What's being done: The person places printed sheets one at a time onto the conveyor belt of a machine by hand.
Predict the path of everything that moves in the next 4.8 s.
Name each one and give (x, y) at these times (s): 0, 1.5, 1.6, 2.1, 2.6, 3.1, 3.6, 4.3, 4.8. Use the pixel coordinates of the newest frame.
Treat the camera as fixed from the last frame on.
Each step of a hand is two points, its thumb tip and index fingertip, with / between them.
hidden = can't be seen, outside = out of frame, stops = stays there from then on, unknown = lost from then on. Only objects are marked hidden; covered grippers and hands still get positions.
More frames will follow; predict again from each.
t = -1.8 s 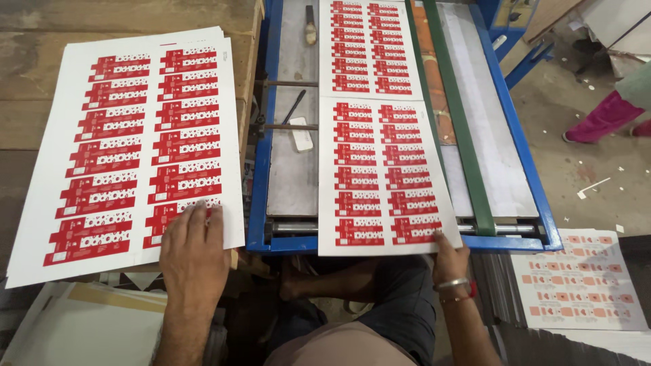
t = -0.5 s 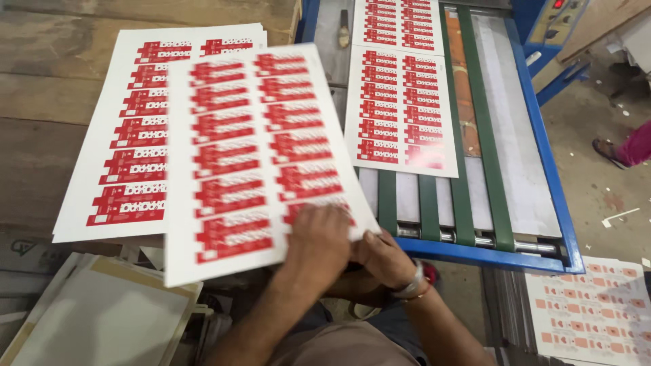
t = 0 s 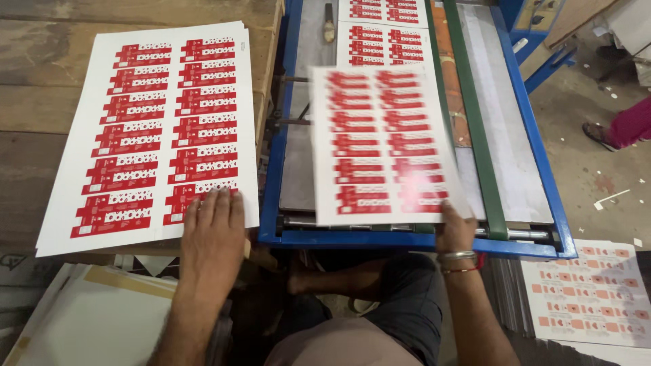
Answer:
white sheet with red printed cartons: (384, 142) (396, 131) (393, 128) (390, 47) stops
white sheet with red printed cartons: (163, 132) (170, 145) (166, 147) (221, 163) (376, 143) (400, 174) (400, 155) outside outside
white sheet with red printed cartons: hidden hidden hidden (116, 133) (158, 126) (167, 135) (170, 135) (158, 128) (246, 162)
left hand: (246, 223)/(238, 193) (238, 223)/(236, 208) (236, 230)/(236, 208) (306, 235)/(307, 211) (249, 216)/(232, 186) (235, 214)/(238, 203) (235, 218)/(239, 207) (212, 214)/(214, 188) (341, 259)/(328, 222)
right hand: (443, 201)/(447, 196) (442, 190)/(439, 188) (440, 195)/(437, 195) (359, 244)/(339, 226) (440, 202)/(444, 193) (452, 244)/(455, 237) (447, 216)/(452, 210) (430, 211)/(426, 207) (357, 212)/(346, 202)

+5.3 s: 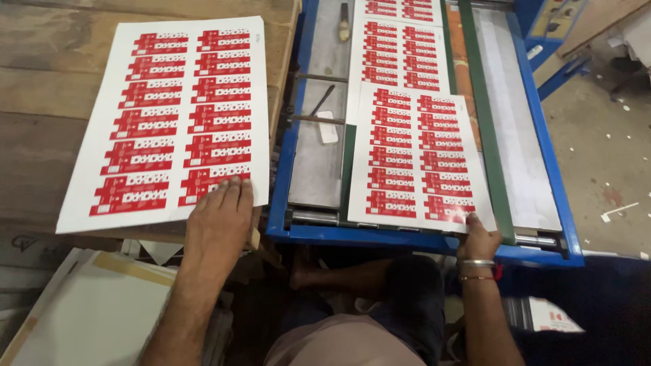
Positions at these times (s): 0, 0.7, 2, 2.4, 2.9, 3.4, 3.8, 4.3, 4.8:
white sheet with red printed cartons: (417, 156) (419, 170) (453, 15) stops
white sheet with red printed cartons: (178, 119) (195, 131) (193, 131) (289, 165) (433, 156) (421, 160) (419, 136) outside outside
white sheet with red printed cartons: hidden hidden hidden (162, 124) (181, 125) (190, 128) (191, 132) (186, 131) (268, 168)
left hand: (246, 205)/(245, 181) (255, 213)/(258, 201) (227, 220)/(227, 195) (354, 254)/(350, 222) (250, 209)/(248, 187) (251, 210)/(255, 198) (252, 210)/(256, 202) (248, 228)/(252, 201) (363, 259)/(356, 224)
right hand: (472, 213)/(478, 211) (461, 238)/(466, 231) (405, 226)/(397, 217) (360, 230)/(346, 210) (471, 218)/(476, 211) (454, 231)/(456, 223) (450, 196)/(450, 192) (437, 207)/(431, 205) (363, 222)/(349, 214)

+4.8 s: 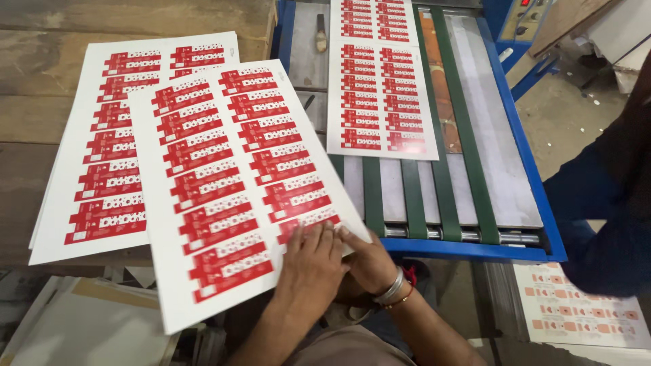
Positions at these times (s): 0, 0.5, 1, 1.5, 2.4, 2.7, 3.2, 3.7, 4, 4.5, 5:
white sheet with red printed cartons: (242, 183) (400, 159) (391, 179) (387, 149) (380, 7) stops
white sheet with red printed cartons: (122, 144) (156, 139) (163, 149) (161, 152) (154, 150) (250, 177) (394, 161) (389, 176) (388, 157) (385, 130) (381, 50)
white sheet with red printed cartons: hidden hidden hidden hidden hidden (127, 145) (154, 142) (162, 151) (162, 152) (161, 152) (198, 168)
left hand: (345, 267)/(336, 232) (229, 225)/(230, 196) (231, 226)/(234, 214) (230, 227)/(233, 217) (200, 220)/(198, 196) (331, 256)/(326, 225) (229, 228)/(230, 201) (236, 231)/(237, 215) (234, 228)/(236, 216) (234, 235)/(238, 217) (258, 237)/(262, 216)
right hand: (344, 230)/(331, 222) (454, 217)/(459, 210) (444, 245)/(447, 237) (438, 199)/(441, 195) (398, 216)/(391, 209) (343, 234)/(328, 222) (454, 215)/(459, 208) (445, 236)/(445, 230) (442, 208)/(443, 207) (433, 191)/(428, 191) (365, 242)/(350, 229)

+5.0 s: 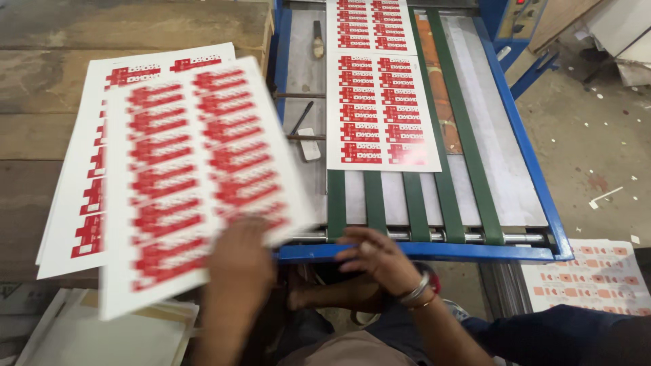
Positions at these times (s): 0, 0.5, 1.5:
white sheet with red printed cartons: (195, 178) (360, 147) (387, 165)
white sheet with red printed cartons: (97, 158) (156, 148) (160, 162)
left hand: (258, 245)/(261, 224) (261, 239)/(241, 208) (228, 236)/(231, 223)
right hand: (365, 245)/(350, 232) (422, 209)/(426, 198) (434, 218)/(438, 211)

